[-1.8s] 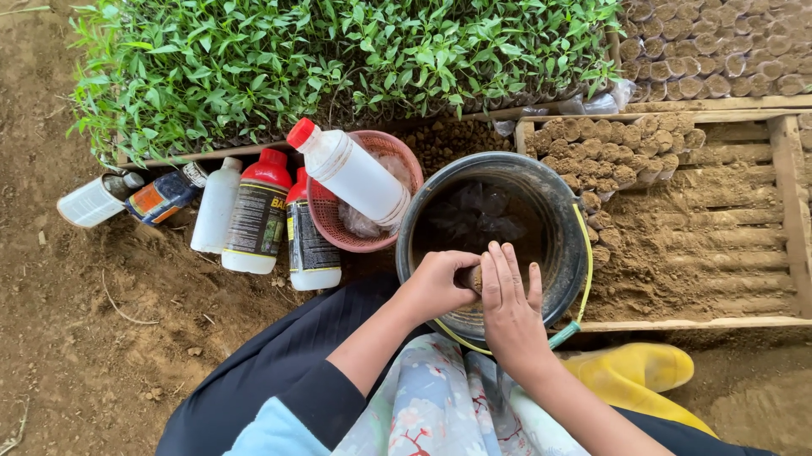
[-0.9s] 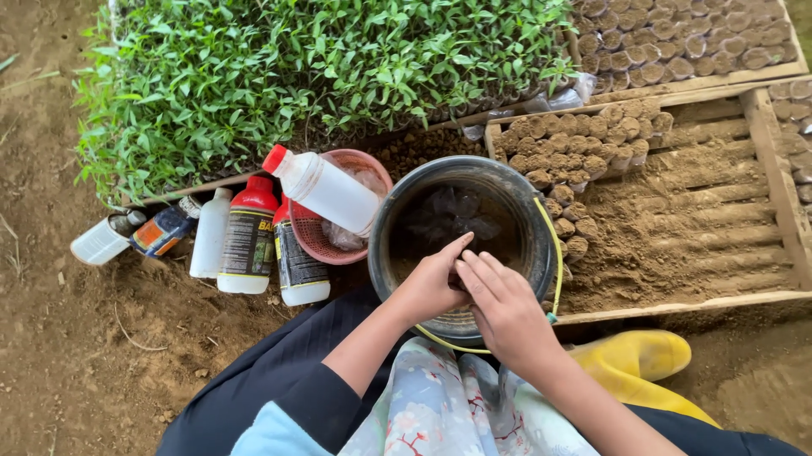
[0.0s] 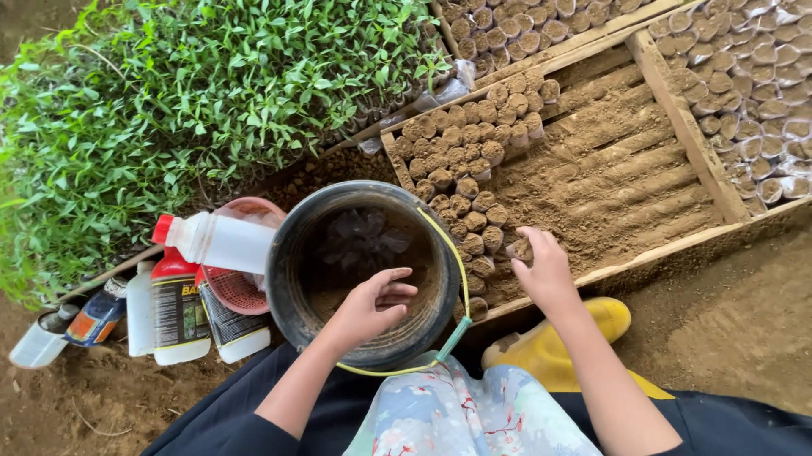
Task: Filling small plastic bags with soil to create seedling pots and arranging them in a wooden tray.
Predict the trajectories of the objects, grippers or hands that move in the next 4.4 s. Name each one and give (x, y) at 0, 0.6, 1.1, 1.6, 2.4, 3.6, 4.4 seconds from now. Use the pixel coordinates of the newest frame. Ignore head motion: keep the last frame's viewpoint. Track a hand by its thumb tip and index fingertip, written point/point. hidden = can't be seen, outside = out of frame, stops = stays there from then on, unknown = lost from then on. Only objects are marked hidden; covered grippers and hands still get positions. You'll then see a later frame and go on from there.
small soil-filled plastic bag: (520, 250) (507, 263) (507, 263) (513, 279) stops
left hand: (404, 312)/(411, 269) (402, 309)/(412, 275) (396, 317)/(404, 281) (375, 320)/(388, 286) (324, 357)/(336, 308) (351, 312)/(351, 299) (350, 312)/(357, 298)
right hand: (514, 264)/(518, 231) (494, 278)/(500, 250) (512, 282)/(513, 247) (506, 262)/(518, 254) (457, 277)/(453, 262) (413, 313)/(388, 287) (403, 325)/(400, 309)

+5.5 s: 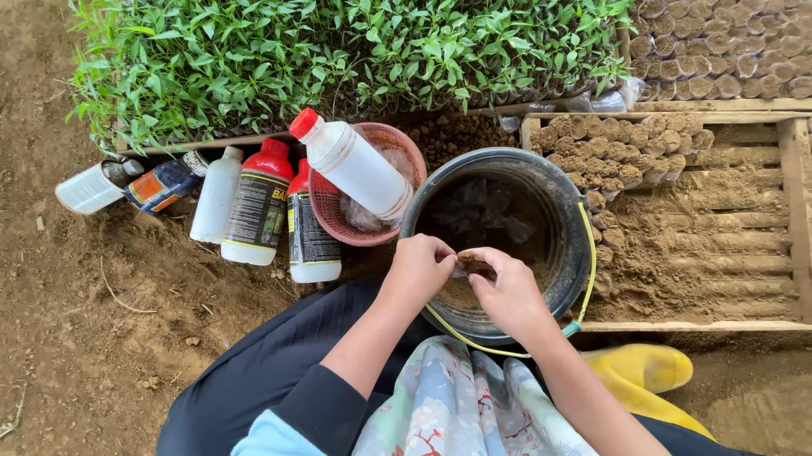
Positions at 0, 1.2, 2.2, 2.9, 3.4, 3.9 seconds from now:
small clear plastic seedling bag: (458, 267) (471, 265) (488, 275) (480, 271) stops
left hand: (447, 258)/(453, 258) (461, 261)/(465, 256) (466, 277)/(475, 239) (487, 291)/(491, 262) (474, 282)/(489, 247) (467, 275)/(483, 255)
right hand: (470, 277)/(461, 256) (487, 259)/(482, 252) (495, 275)/(477, 254) (508, 272)/(509, 257) (464, 288)/(470, 274) (518, 274)/(506, 252)

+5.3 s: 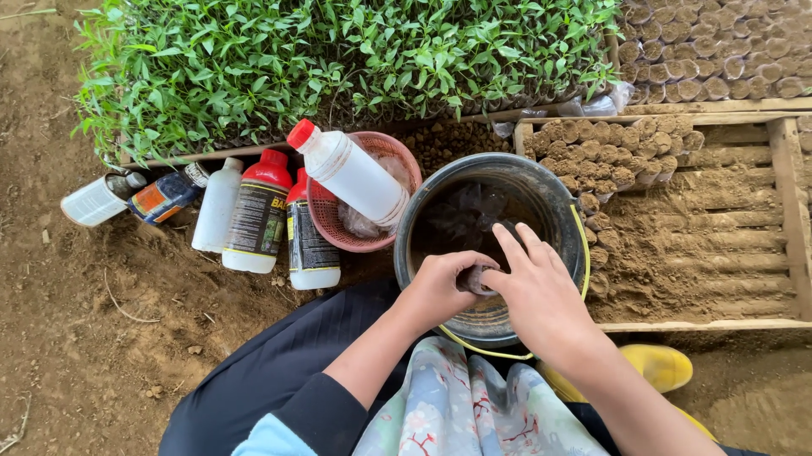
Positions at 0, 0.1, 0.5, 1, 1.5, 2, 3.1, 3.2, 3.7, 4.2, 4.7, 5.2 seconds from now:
left hand: (486, 295)/(494, 268) (484, 294)/(494, 267) (477, 287)/(497, 259) (468, 288)/(491, 260) (473, 284)/(495, 254) (477, 291)/(494, 251) (487, 287)/(499, 249) (487, 290)/(495, 252) (476, 291)/(487, 257) (471, 285)/(486, 258) (468, 287)/(486, 260) (473, 292)/(485, 259)
right hand: (529, 290)/(492, 285) (528, 292)/(491, 287) (529, 270)/(518, 254) (478, 292)/(480, 286) (530, 284)/(516, 260) (513, 299)/(480, 267) (546, 293)/(490, 281) (554, 285)/(508, 268) (466, 292)/(471, 282) (511, 283)/(507, 259) (492, 289)/(476, 266) (524, 307)/(486, 275)

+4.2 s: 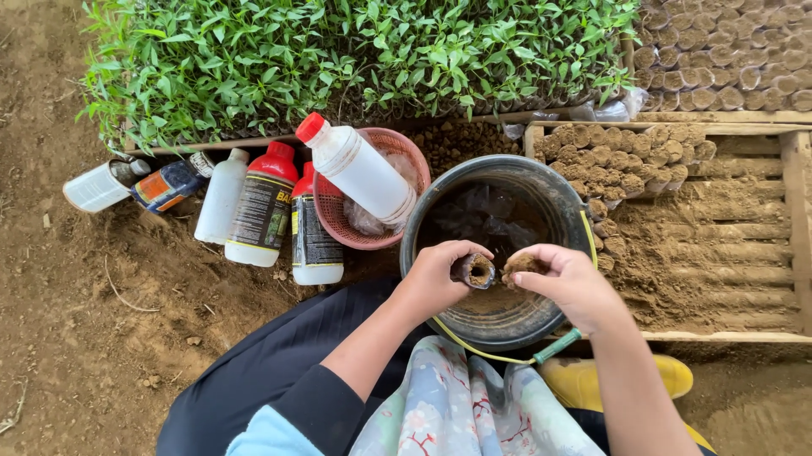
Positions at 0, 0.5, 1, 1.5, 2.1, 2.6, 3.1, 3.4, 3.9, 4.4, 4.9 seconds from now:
left hand: (474, 284)/(490, 258) (471, 287)/(489, 260) (476, 292)/(489, 259) (482, 291)/(490, 255) (488, 284)/(494, 253) (478, 283)/(489, 253) (472, 288)/(489, 258) (483, 290)/(490, 257) (483, 292)/(491, 259) (476, 292)/(490, 253) (477, 281)/(487, 240)
right hand: (513, 283)/(510, 260) (495, 289)/(480, 266) (526, 308)/(489, 275) (521, 292)/(487, 281) (506, 274)/(506, 280) (518, 268)/(518, 262) (482, 292)/(481, 282) (510, 282)/(506, 261) (508, 281)/(492, 262) (525, 304)/(504, 238) (480, 315)/(470, 263)

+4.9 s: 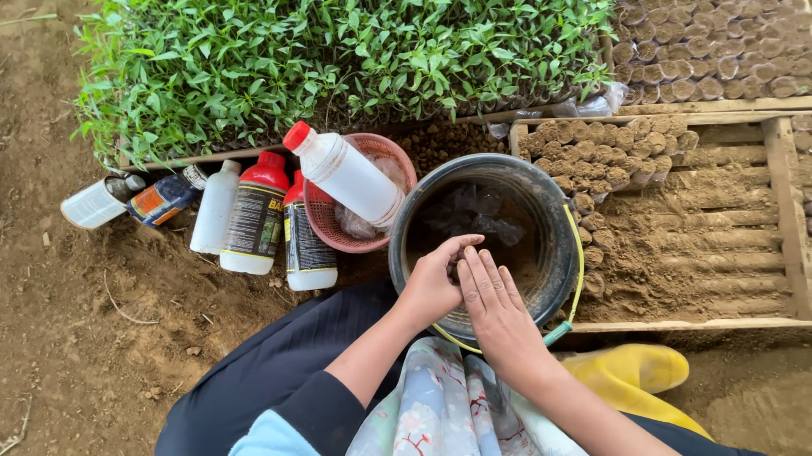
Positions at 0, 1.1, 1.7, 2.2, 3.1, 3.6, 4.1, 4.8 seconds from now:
small clear plastic seedling bag: (457, 270) (574, 284) (595, 268) (589, 267) (623, 274) stops
left hand: (472, 280)/(481, 240) (502, 302)/(511, 240) (506, 286)/(508, 237) (498, 287)/(506, 244) (468, 298)/(481, 266) (466, 291)/(471, 262) (459, 293)/(455, 260) (465, 258)/(450, 236)
right hand: (476, 315)/(464, 263) (545, 309)/(539, 269) (566, 283)/(577, 263) (572, 291)/(576, 265) (611, 285)/(603, 261) (518, 274)/(514, 250) (489, 262)/(487, 243) (495, 250)/(491, 255)

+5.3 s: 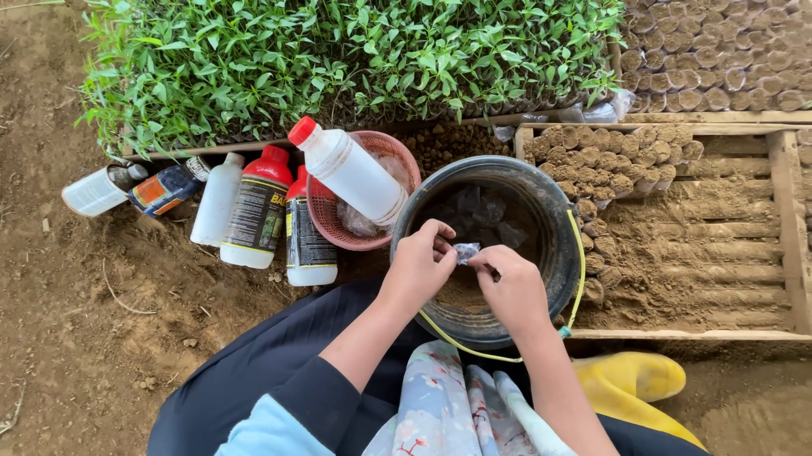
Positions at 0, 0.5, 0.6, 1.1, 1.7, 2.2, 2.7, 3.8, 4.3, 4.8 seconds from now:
left hand: (452, 254)/(452, 238) (447, 255)/(454, 256) (450, 256)/(458, 260) (444, 269)/(452, 265) (452, 273)/(457, 265) (457, 278)/(463, 263) (461, 278)/(469, 263) (459, 270)/(469, 249) (458, 266)/(466, 244) (462, 272)/(469, 252)
right hand: (480, 268)/(469, 263) (489, 308)/(481, 291) (476, 295)/(471, 274) (464, 301)/(462, 287) (471, 283)/(467, 260) (473, 287)/(462, 257) (471, 275)/(473, 260) (460, 293)/(460, 278) (485, 286)/(482, 270) (481, 279)/(474, 254)

